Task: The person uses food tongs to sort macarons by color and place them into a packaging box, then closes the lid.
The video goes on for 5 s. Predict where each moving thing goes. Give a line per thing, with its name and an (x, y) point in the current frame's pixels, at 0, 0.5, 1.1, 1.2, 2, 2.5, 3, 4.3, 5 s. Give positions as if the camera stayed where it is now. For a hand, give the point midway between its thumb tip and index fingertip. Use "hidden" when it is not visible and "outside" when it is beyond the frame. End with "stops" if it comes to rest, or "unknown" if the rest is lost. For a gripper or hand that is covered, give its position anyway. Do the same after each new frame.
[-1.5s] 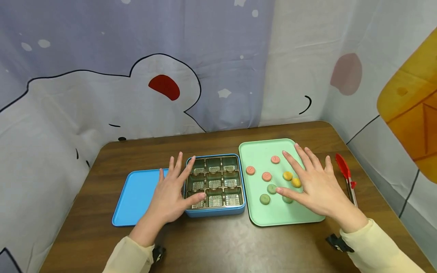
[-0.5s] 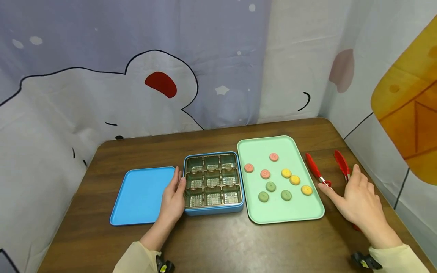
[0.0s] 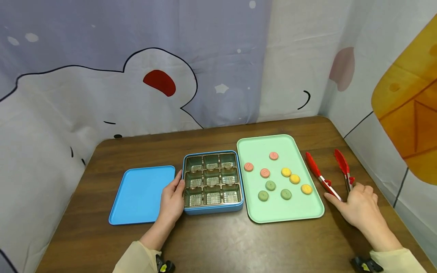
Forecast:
red and steel food tongs: (339, 184) (340, 182) (346, 167) (344, 165) (309, 172) (300, 167) (299, 168) (294, 159) (234, 151)
pink macaron: (274, 155) (274, 155) (274, 155) (274, 155) (274, 155) (274, 155) (274, 156) (273, 145) hidden
right hand: (336, 193) (340, 190) (345, 173) (341, 171) (305, 180) (295, 177) (296, 175) (294, 167) (247, 159)

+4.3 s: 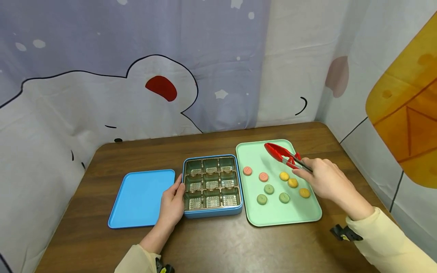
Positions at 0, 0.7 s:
red and steel food tongs: (291, 159) (241, 150)
right hand: (291, 170) (246, 162)

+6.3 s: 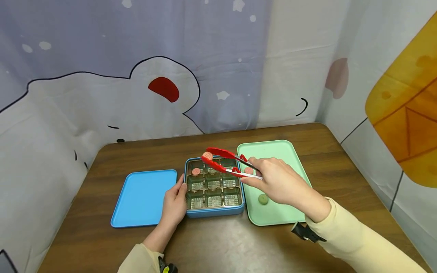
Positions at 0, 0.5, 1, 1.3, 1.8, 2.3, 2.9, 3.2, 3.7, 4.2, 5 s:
red and steel food tongs: (236, 165) (220, 183) (228, 174) (242, 162) (267, 167) (273, 173) (272, 180) (272, 179) (277, 166) (263, 166) (230, 189)
pink macaron: (208, 156) (194, 177) (199, 185) stops
pink macaron: (249, 171) (249, 171) (249, 171) (249, 171) (249, 171) (249, 171) (249, 170) (250, 171) (251, 155) (233, 154) (201, 181)
right hand: (246, 179) (228, 191) (235, 185) (249, 176) (272, 180) (276, 186) (276, 191) (276, 190) (281, 179) (270, 180) (243, 201)

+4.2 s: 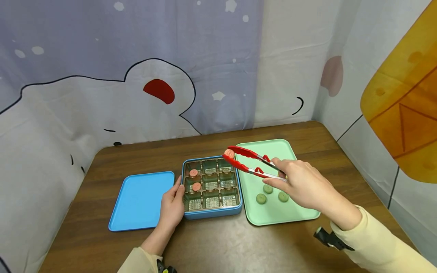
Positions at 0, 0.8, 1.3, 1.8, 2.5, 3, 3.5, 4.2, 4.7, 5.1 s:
red and steel food tongs: (259, 165) (227, 189) (226, 196) (247, 178) (299, 169) (309, 183) (310, 186) (311, 176) (300, 168) (286, 161)
pink macaron: (229, 154) (198, 182) (195, 206) stops
yellow macaron: (282, 174) (282, 174) (282, 174) (282, 174) (282, 174) (282, 174) (284, 174) (284, 163) (278, 158) (265, 152)
right hand: (266, 179) (240, 201) (236, 207) (255, 191) (303, 182) (311, 195) (311, 199) (309, 186) (299, 175) (287, 171)

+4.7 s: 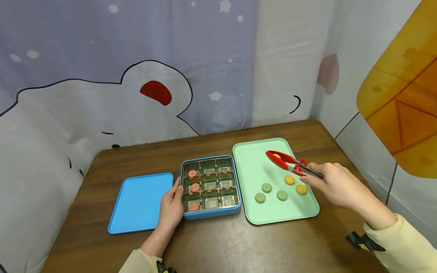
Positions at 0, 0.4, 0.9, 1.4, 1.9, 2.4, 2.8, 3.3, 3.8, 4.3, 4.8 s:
red and steel food tongs: (298, 166) (284, 160) (246, 156) (226, 161) (243, 160) (286, 162) (305, 174) (317, 189) (319, 191) (320, 192) (320, 185)
yellow macaron: (276, 157) (263, 151) (226, 148) (209, 172) stops
yellow macaron: (290, 180) (290, 180) (290, 180) (290, 180) (290, 180) (290, 180) (290, 180) (290, 180) (290, 180) (290, 179) (289, 169)
right hand: (298, 173) (285, 170) (253, 167) (233, 172) (251, 172) (288, 172) (308, 185) (319, 200) (320, 202) (320, 202) (323, 196)

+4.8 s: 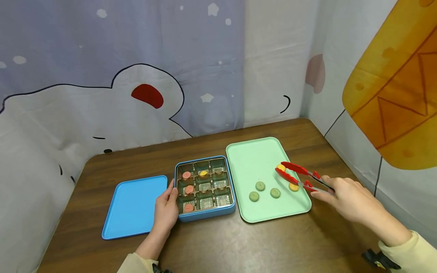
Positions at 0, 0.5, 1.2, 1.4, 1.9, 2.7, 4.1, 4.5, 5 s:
red and steel food tongs: (310, 181) (294, 163) (248, 165) (236, 171) (228, 180) (258, 172) (320, 190) (324, 199) (326, 200)
yellow macaron: (281, 168) (265, 150) (219, 156) (207, 163) (200, 173) (205, 187) stops
right hand: (313, 192) (298, 175) (256, 178) (246, 183) (237, 191) (263, 184) (325, 203) (325, 211) (327, 211)

